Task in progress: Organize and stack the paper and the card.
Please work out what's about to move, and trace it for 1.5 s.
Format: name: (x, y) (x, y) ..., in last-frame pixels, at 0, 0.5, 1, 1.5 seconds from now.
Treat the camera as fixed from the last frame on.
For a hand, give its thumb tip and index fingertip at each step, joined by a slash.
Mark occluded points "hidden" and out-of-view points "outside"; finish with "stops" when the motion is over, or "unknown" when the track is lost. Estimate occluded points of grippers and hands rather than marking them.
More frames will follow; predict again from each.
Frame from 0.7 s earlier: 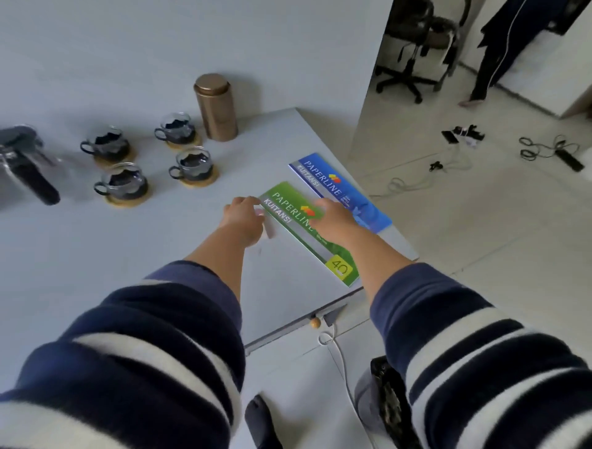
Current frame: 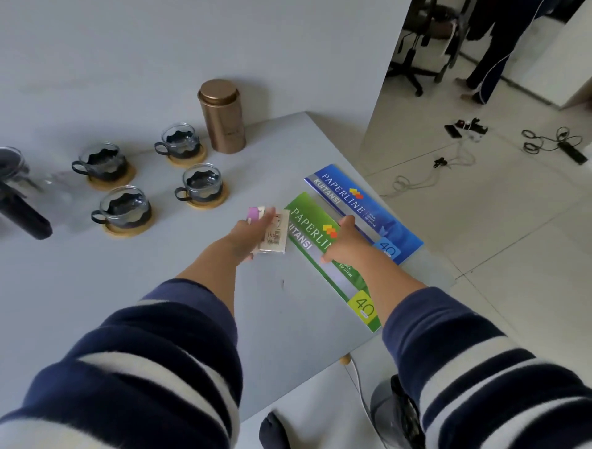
green Paperline receipt book: (335, 261) (326, 233) (321, 222) (302, 196)
blue Paperline receipt book: (364, 213) (364, 213) (362, 218) (317, 164)
small purple and white card pack: (271, 231) (286, 196) (291, 180) (278, 151)
left hand: (275, 208)/(271, 235) (274, 181)/(265, 175) (287, 167)/(277, 166) (278, 135)/(259, 142)
right hand: (322, 261)/(343, 225) (316, 228)/(319, 194) (341, 206)/(365, 187) (306, 147)/(309, 141)

